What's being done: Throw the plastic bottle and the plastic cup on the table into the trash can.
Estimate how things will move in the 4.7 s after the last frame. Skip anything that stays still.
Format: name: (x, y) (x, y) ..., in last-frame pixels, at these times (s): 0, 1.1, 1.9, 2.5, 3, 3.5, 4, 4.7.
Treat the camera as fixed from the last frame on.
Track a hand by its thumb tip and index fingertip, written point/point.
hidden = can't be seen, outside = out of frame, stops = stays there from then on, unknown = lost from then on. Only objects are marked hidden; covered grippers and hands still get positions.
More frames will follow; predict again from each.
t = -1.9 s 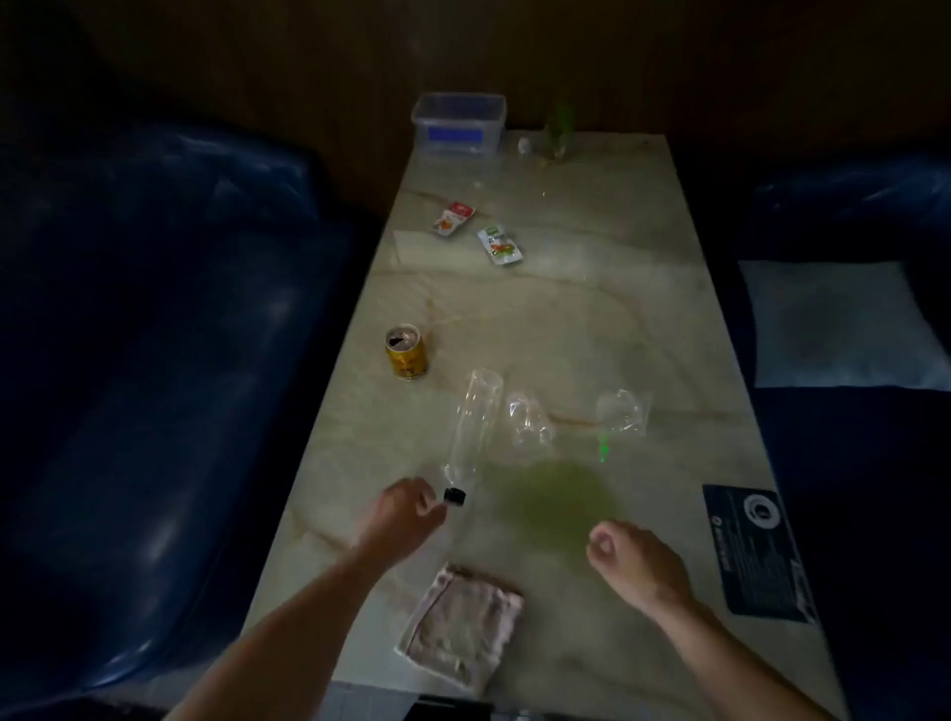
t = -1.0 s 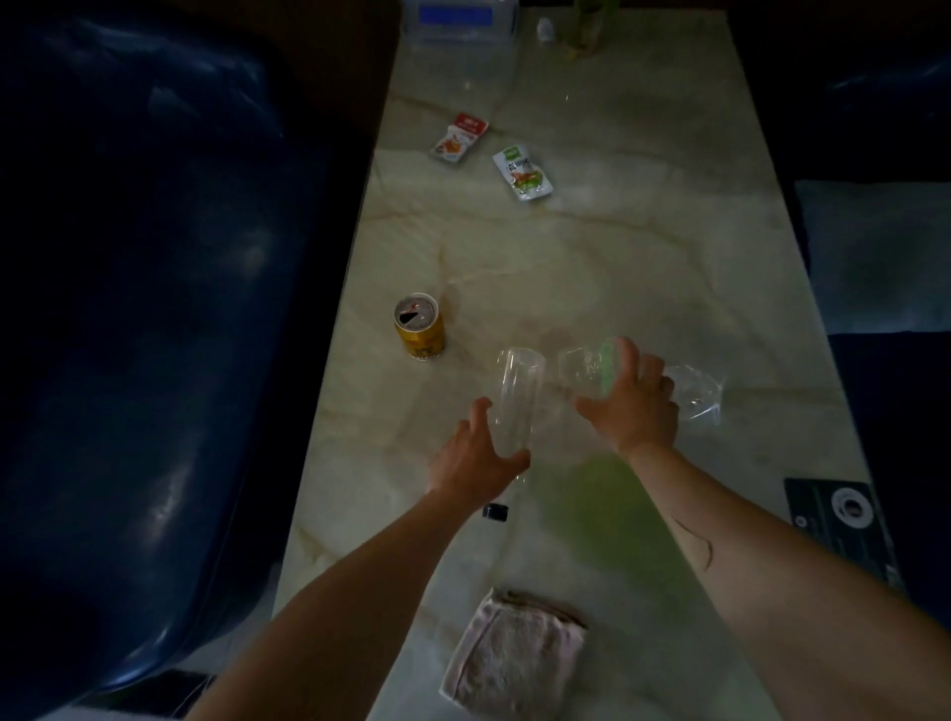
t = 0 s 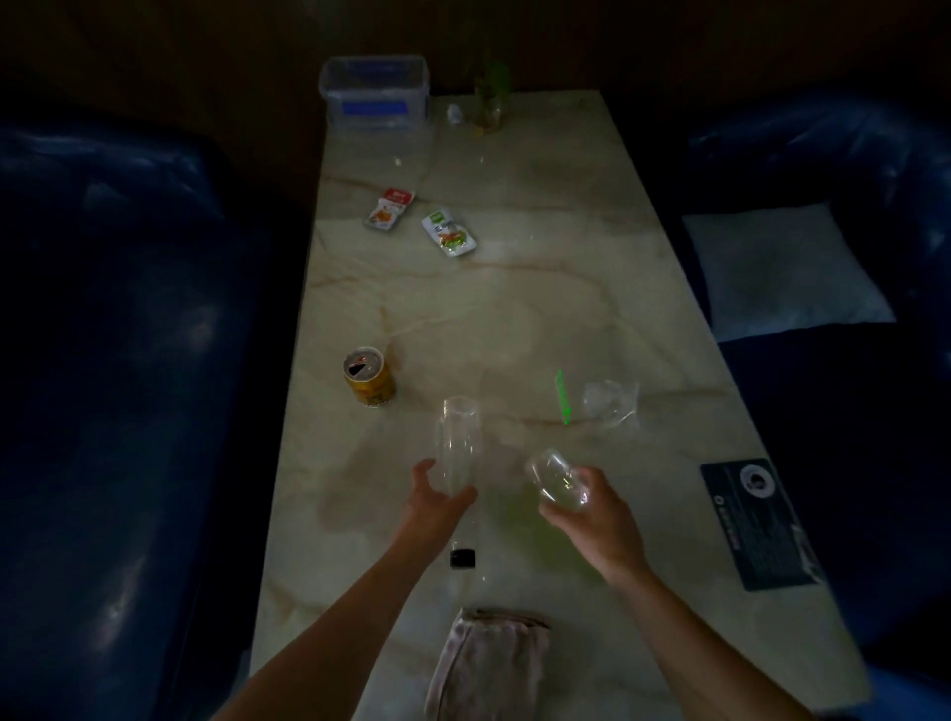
clear plastic bottle with black cap: (461, 476) outside outside outside outside outside outside outside
clear plastic cup: (557, 480) outside outside outside outside outside hidden hidden
left hand: (477, 492)/(439, 465) outside outside outside outside outside outside outside
right hand: (544, 508)/(572, 480) outside outside outside outside outside outside outside

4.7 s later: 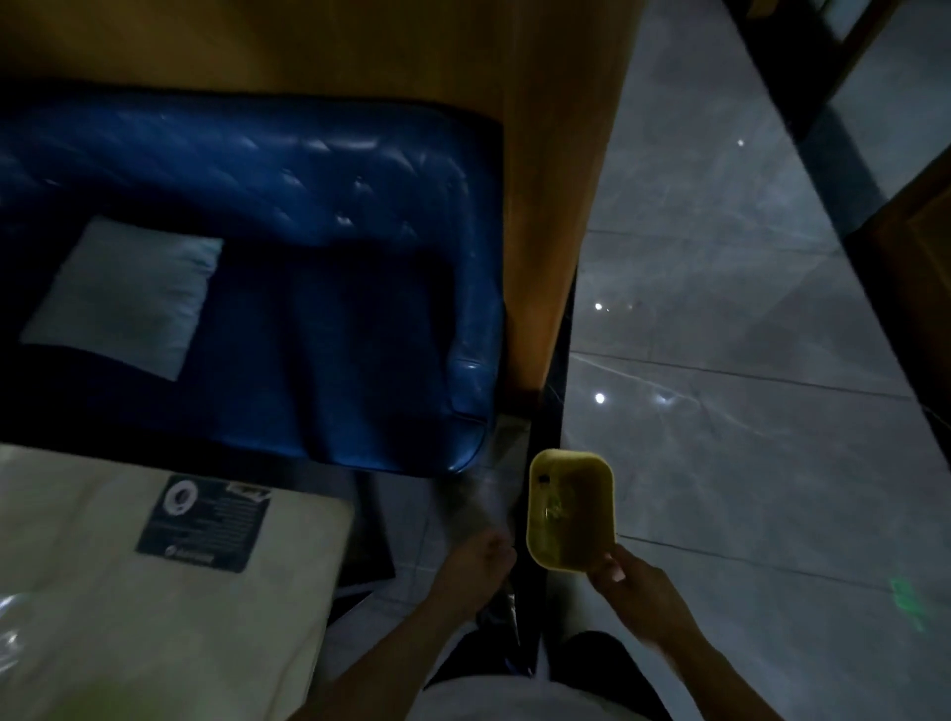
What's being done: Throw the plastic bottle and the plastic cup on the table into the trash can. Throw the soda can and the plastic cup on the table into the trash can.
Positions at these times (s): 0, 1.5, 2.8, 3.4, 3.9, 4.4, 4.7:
clear plastic cup: (9, 632) (9, 632) (10, 648) (16, 704) outside outside outside
left hand: (510, 552)/(515, 550) outside outside outside outside outside outside
right hand: (595, 566)/(589, 558) outside outside outside outside outside outside

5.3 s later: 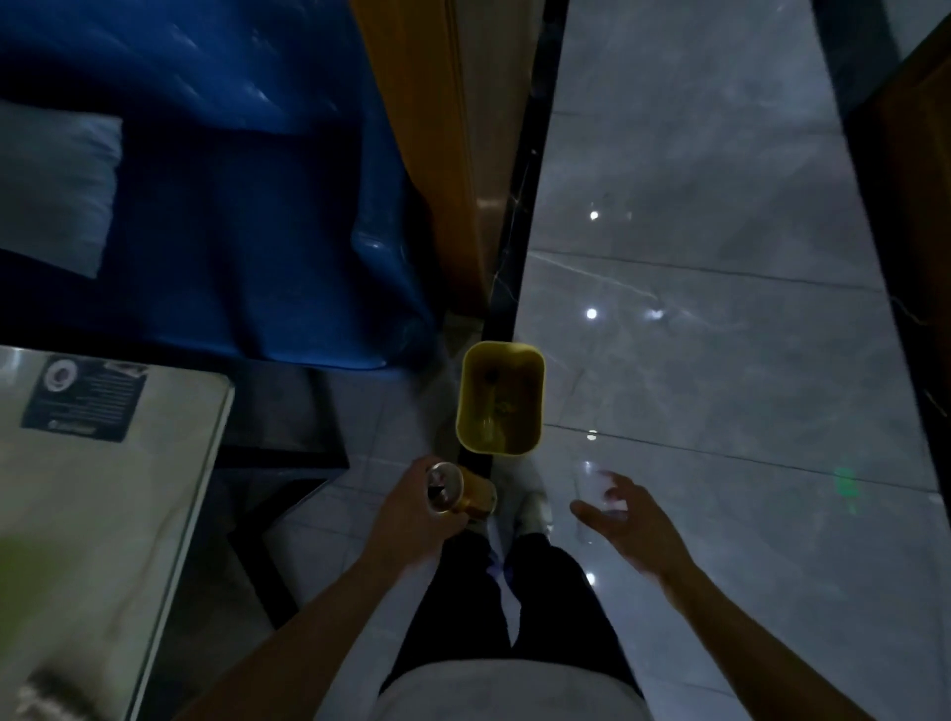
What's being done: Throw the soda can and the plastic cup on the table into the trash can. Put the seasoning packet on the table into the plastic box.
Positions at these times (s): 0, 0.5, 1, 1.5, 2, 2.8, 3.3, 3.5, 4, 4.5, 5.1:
clear plastic cup: (600, 492) (527, 419) (503, 414) hidden hidden hidden hidden hidden hidden hidden hidden
yellow soda can: (461, 491) (475, 438) (486, 430) (501, 407) (501, 407) (501, 407) hidden hidden hidden hidden hidden
left hand: (468, 520)/(453, 471) (481, 448)/(460, 423) (490, 435)/(474, 415) (479, 440)/(472, 427) (459, 411)/(454, 417) (337, 567)/(339, 544) outside outside outside outside outside
right hand: (568, 502)/(588, 472) (519, 434)/(539, 422) (498, 425)/(520, 416) (507, 437)/(516, 438) (509, 409)/(514, 407) (409, 519)/(422, 488) (335, 678)/(315, 683) outside outside outside outside

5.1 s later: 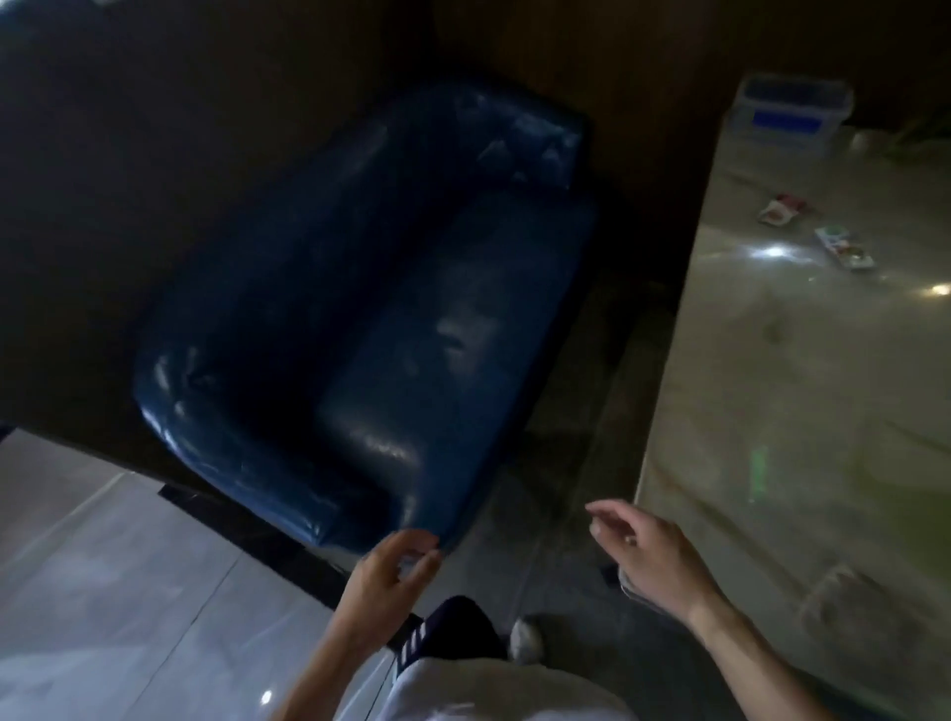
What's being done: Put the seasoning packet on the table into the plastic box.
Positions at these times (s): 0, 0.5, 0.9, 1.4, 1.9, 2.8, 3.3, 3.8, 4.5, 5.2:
red and white seasoning packet: (782, 210) (782, 210) (782, 210) (782, 210) (782, 210) (782, 210) (787, 210) (793, 201) (802, 179) (779, 87)
green and white seasoning packet: (844, 247) (844, 247) (844, 247) (844, 247) (844, 247) (844, 247) (845, 244) (846, 244) (835, 217) (811, 118)
left hand: (440, 557)/(440, 549) (427, 413)/(429, 407) (557, 279)/(560, 276) (604, 233)/(610, 225) (638, 184)/(645, 178) (779, 190)/(788, 185) (786, 213)/(804, 197) (796, 204)/(809, 193) (797, 182)/(812, 170) (775, 94)/(784, 87)
right hand: (595, 526)/(584, 512) (561, 367)/(554, 359) (654, 351)/(652, 330) (703, 245)/(699, 239) (724, 200)/(723, 196) (835, 224)/(857, 231) (847, 243)/(868, 244) (844, 240)/(861, 243) (832, 212)/(850, 212) (810, 113)/(820, 115)

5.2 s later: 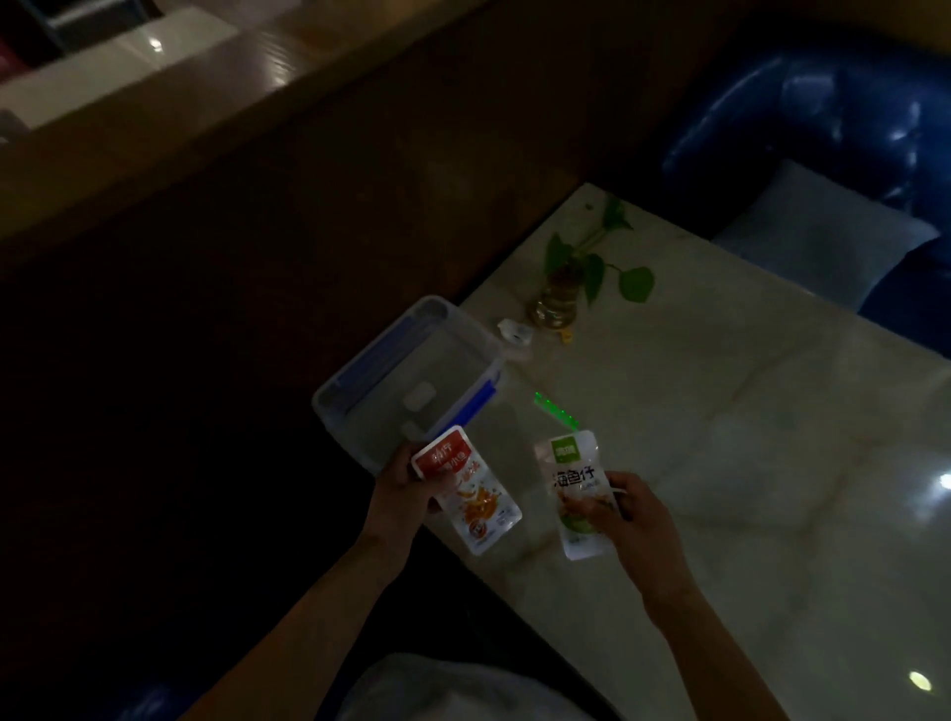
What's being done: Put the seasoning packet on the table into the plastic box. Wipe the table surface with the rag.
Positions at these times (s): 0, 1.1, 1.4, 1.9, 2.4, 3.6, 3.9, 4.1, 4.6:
red and white seasoning packet: (467, 489) (381, 400) (396, 412) (394, 414) (395, 412) (395, 412) (395, 412) (395, 412) hidden
green and white seasoning packet: (576, 494) (422, 366) (428, 377) (432, 377) (432, 373) (432, 373) (432, 373) (432, 373) hidden
left hand: (455, 479)/(446, 453) (378, 383)/(360, 372) (397, 389)/(369, 380) (388, 397)/(365, 382) (400, 427)/(393, 405) (501, 494)/(505, 481) (699, 668)/(691, 645) outside outside
right hand: (580, 504)/(588, 487) (424, 358)/(418, 335) (431, 376)/(433, 339) (443, 381)/(442, 348) (428, 399)/(421, 377) (591, 542)/(587, 521) outside outside outside

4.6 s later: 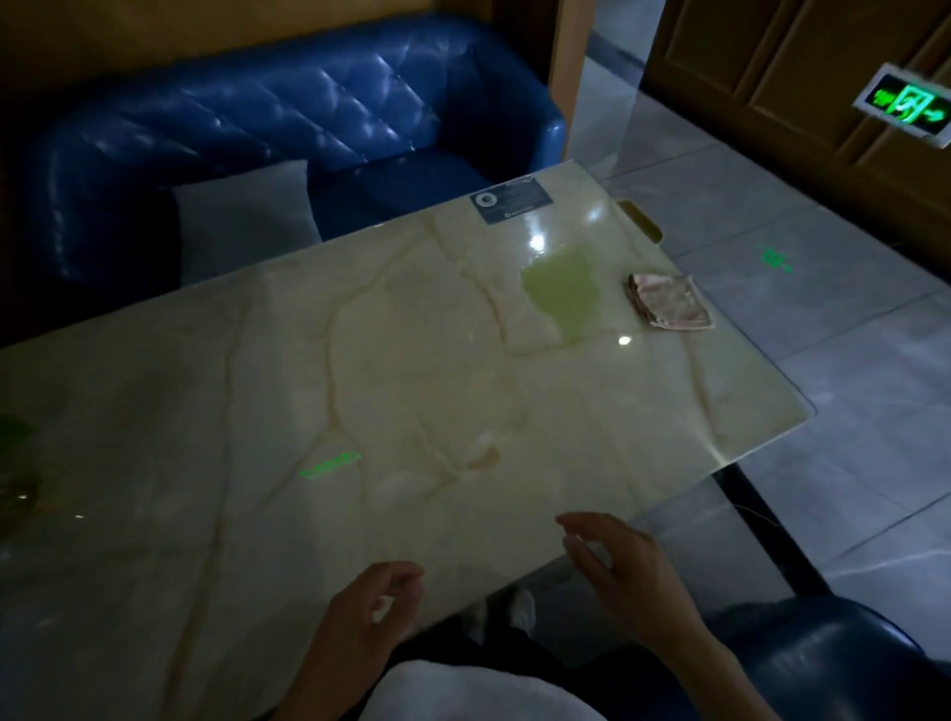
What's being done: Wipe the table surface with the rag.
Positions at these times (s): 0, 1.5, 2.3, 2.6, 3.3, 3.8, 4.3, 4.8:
folded pinkish rag: (670, 302) (670, 302) (670, 302) (670, 302) (670, 302) (670, 303) (664, 320) (615, 373)
left hand: (421, 590)/(426, 575) (798, 328)/(790, 337) (754, 232)/(741, 236) (764, 207)/(755, 211) (716, 250)/(696, 262) (681, 265)/(650, 281) (668, 286)/(646, 308) (609, 329)/(587, 357)
right hand: (568, 538)/(557, 519) (910, 332)/(891, 327) (833, 203)/(814, 207) (793, 162)/(774, 168) (690, 195)/(676, 207) (655, 233)/(616, 235) (607, 223)/(558, 218) (599, 228)/(546, 222)

